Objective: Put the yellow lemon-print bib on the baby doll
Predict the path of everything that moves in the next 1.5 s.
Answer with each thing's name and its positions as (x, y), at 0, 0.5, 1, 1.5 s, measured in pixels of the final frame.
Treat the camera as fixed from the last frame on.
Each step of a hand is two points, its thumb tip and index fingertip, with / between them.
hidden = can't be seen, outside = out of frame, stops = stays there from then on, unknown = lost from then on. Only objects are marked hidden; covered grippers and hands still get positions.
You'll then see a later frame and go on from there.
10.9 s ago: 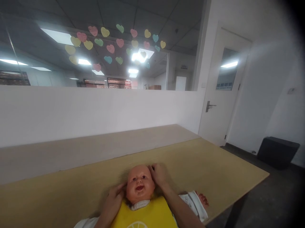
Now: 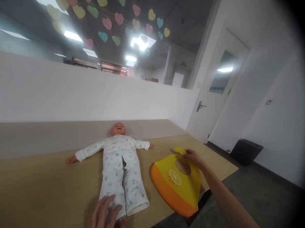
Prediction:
yellow lemon-print bib: (176, 182) (176, 183) (178, 182) (188, 221)
right hand: (184, 156)/(182, 156) (178, 157)/(179, 156) (175, 150)/(178, 149) (188, 184)/(193, 178)

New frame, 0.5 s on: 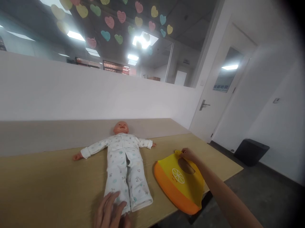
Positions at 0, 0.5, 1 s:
yellow lemon-print bib: (179, 181) (182, 180) (194, 218)
right hand: (181, 155)/(182, 155) (179, 149)/(182, 147) (194, 182)/(199, 176)

